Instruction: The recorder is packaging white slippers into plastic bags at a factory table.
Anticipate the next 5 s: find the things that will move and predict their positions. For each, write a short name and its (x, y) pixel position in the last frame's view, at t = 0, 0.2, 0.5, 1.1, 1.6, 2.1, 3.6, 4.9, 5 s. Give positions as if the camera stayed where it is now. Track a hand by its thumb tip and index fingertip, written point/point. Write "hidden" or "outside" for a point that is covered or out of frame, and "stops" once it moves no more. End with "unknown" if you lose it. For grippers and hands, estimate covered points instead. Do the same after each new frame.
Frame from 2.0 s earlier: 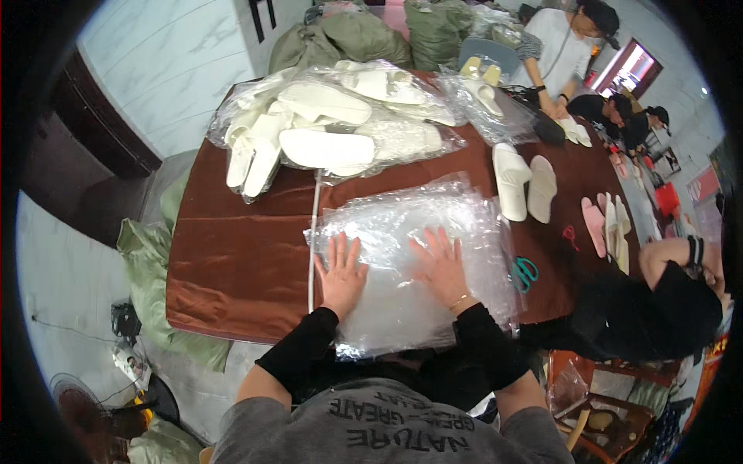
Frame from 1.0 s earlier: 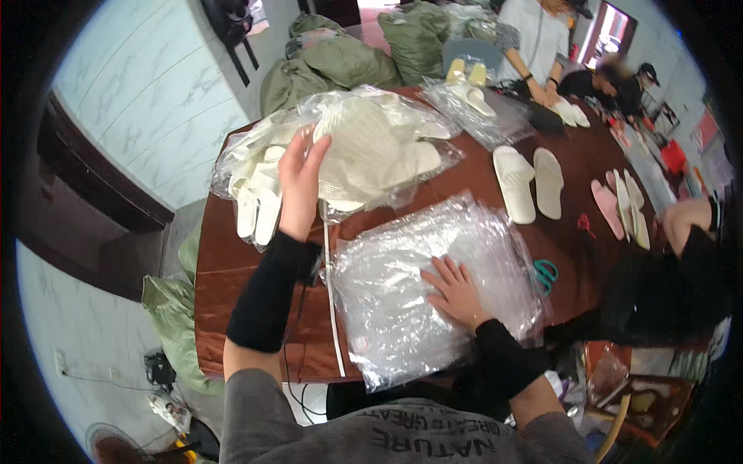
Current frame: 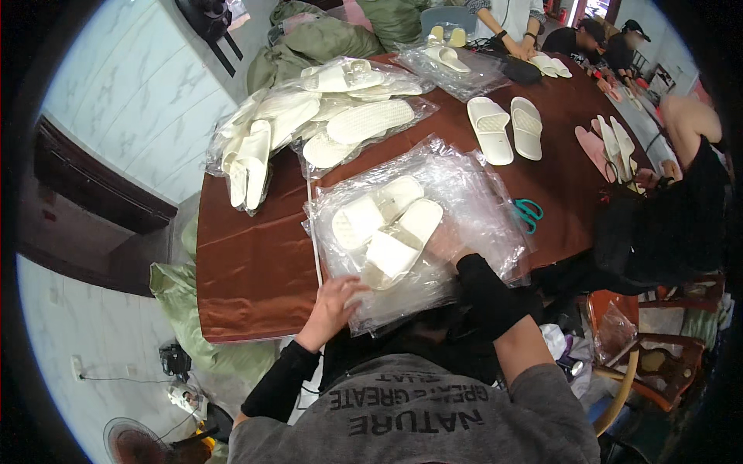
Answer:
pair of white slippers: (389, 227) (402, 220) (400, 227) (400, 227) (401, 227) (408, 231) (522, 183) stops
clear plastic bag: (392, 234) (406, 226) (408, 234) (414, 236) (410, 234) stops
left hand: (359, 288)/(362, 272) (364, 247)/(355, 225) (368, 250)/(355, 228) (372, 250)/(353, 227) (375, 253)/(356, 227) (374, 253)/(353, 228) (379, 260)/(367, 238) (382, 253)/(369, 231) (367, 248)/(361, 232)
right hand: (413, 233)/(413, 210) (419, 231)/(418, 209) (432, 238)/(426, 223) (465, 198)/(466, 195) (432, 207)/(433, 199) (431, 216)/(435, 208) (360, 226)/(353, 210) (425, 240)/(422, 212) (423, 239)/(419, 211)

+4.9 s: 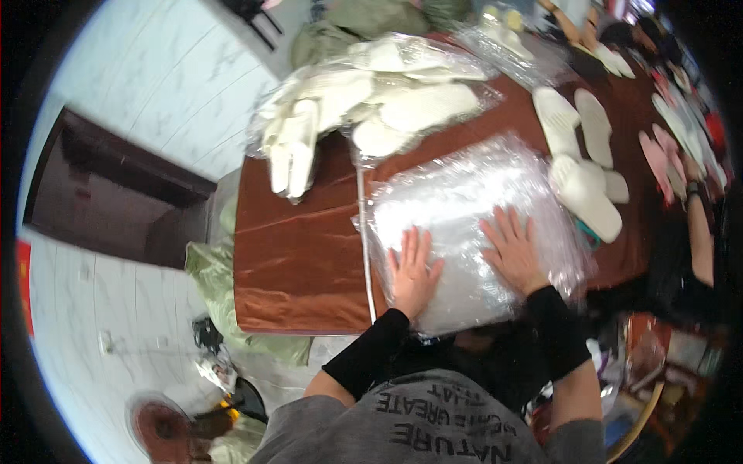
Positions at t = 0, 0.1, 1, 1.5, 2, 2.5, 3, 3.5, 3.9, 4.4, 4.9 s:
pair of white slippers: (293, 151) (293, 151) (292, 206) (472, 250) (458, 250) (458, 250) (462, 246) (464, 241) (560, 205) (593, 155) (619, 169)
clear plastic bag: (293, 151) (293, 151) (291, 200) (473, 256) (468, 251) (468, 253) (464, 253) (464, 250) (477, 240) (469, 243) (469, 243)
left hand: (437, 262)/(426, 235) (422, 256)/(417, 236) (232, 176)/(240, 171) (406, 225)/(405, 208) unknown
right hand: (486, 252)/(486, 221) (484, 251)/(483, 218) (484, 250)/(485, 217) (493, 257)/(493, 236) (533, 238)/(530, 229) (529, 254)/(527, 244) (514, 249)/(518, 243) (510, 223)/(518, 224) (603, 192)/(612, 199) (571, 115)/(572, 100) (420, 126)/(421, 130)

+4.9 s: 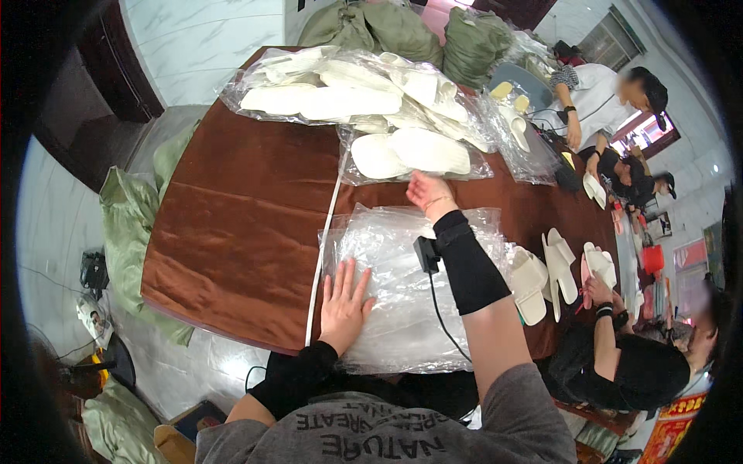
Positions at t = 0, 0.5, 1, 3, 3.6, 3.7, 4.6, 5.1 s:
pair of white slippers: (414, 153) (500, 208) (440, 330) (415, 294) (425, 287) (429, 288) (552, 248) (552, 248)
pair of white slippers: hidden (406, 163) (406, 163) (406, 163) (406, 163) (406, 163) (406, 163) (402, 138)
clear plastic bag: (414, 155) (501, 210) (440, 330) (421, 305) (431, 301) (435, 302) (409, 290) (409, 290)
clear plastic bag: hidden (410, 167) (410, 167) (410, 167) (410, 167) (410, 167) (410, 167) (404, 141)
left hand: (373, 299)/(369, 268) (372, 297)/(368, 269) (375, 301)/(372, 269) (366, 303)/(362, 271) (376, 296)/(380, 268) (380, 296)/(384, 268) (364, 292)/(365, 264) (370, 293)/(370, 264)
right hand: (419, 167)/(416, 171) (587, 176)/(580, 170) (467, 259)/(454, 254) (418, 301)/(412, 299) (426, 298)/(428, 294) (432, 300)/(435, 295) (468, 182)/(461, 180) (416, 146)/(413, 150)

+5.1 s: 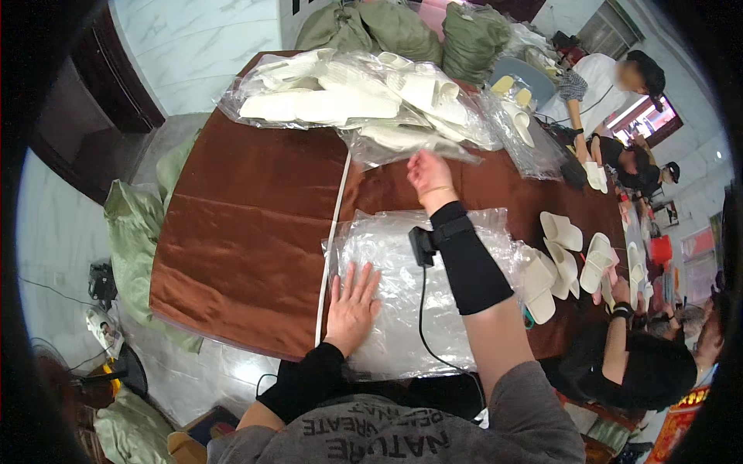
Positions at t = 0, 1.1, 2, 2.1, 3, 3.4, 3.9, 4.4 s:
pair of white slippers: (406, 140) (428, 313) (422, 304) (416, 302) (431, 284) (505, 277) (556, 237) (556, 237)
clear plastic bag: (409, 144) (425, 312) (415, 301) (415, 299) (428, 310) (433, 299) (420, 290) (420, 290)
left hand: (379, 300)/(378, 271) (372, 300)/(373, 272) (376, 303)/(377, 277) (377, 303)/(379, 277) (369, 301)/(373, 274) (386, 304)/(386, 276) (381, 304)/(380, 275) (339, 254)/(339, 223)
right hand: (421, 147)/(419, 152) (521, 268)/(515, 265) (488, 302)/(483, 278) (478, 305)/(474, 282) (479, 306)/(479, 295) (546, 291)/(547, 289) (467, 307)/(472, 279) (457, 312)/(460, 286)

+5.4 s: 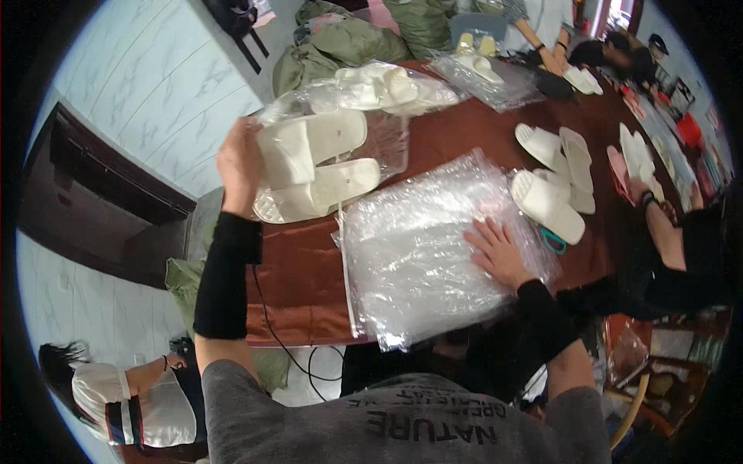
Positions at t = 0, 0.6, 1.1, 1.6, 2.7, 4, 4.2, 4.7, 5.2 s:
pair of white slippers: (311, 166) (446, 249) (427, 252) (426, 246) (431, 238) (547, 169) (556, 156) (578, 150) hidden
clear plastic bag: (327, 162) (447, 256) (438, 255) (433, 250) (428, 253) (441, 257) (441, 257) hidden hidden
stack of clear plastic bags: (435, 249) (435, 249) (435, 249) (435, 249) (435, 249) (435, 249) (435, 249) (437, 249) (420, 247)
left hand: (251, 130)/(256, 126) (387, 255)/(371, 228) (384, 277)/(373, 252) (388, 272)/(382, 249) (374, 277)/(371, 251) (379, 277)/(378, 252) (376, 277)/(376, 253) (378, 282)/(339, 260) (358, 266)/(362, 264)
right hand: (474, 256)/(468, 233) (485, 255)/(479, 233) (524, 212)/(517, 206) (482, 255)/(486, 244) (470, 229)/(476, 215) (583, 180)/(588, 169) (557, 205)/(566, 185) (503, 260)/(527, 232) (494, 249)/(516, 222)

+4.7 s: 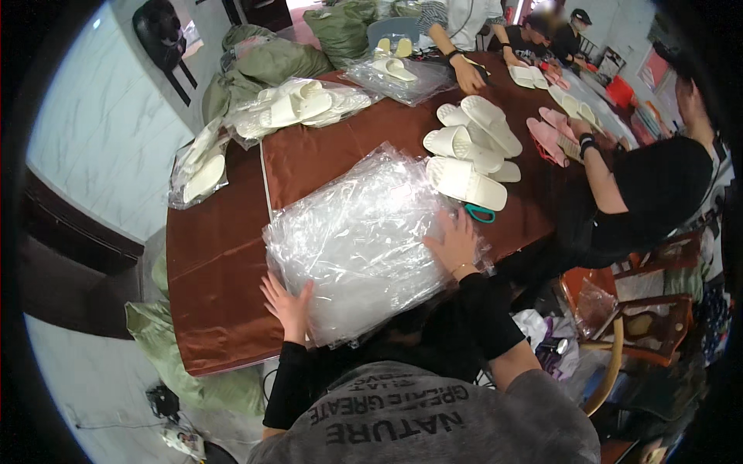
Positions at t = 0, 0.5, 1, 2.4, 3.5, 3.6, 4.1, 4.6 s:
pair of white slippers: (204, 174) (204, 174) (204, 174) (204, 174) (204, 174) (204, 174) (196, 271) (277, 251)
clear plastic bag: (201, 174) (201, 174) (201, 174) (201, 174) (201, 174) (201, 174) (174, 265) (239, 247)
stack of clear plastic bags: (366, 244) (351, 244) (330, 233) (312, 242) stops
left hand: (313, 282)/(274, 268) (292, 269)/(296, 269) (265, 249)/(240, 227) (205, 157)/(190, 133) (152, 258)/(136, 239) (174, 267)/(165, 249) (149, 246)/(148, 241) (148, 191)/(148, 182)
right hand: (429, 240)/(447, 209) (418, 232)/(435, 203) (381, 251)/(371, 227) (291, 235)/(278, 214) (297, 241)/(293, 219) (289, 237)/(284, 216) (283, 224)/(283, 204) (298, 238)/(308, 219)

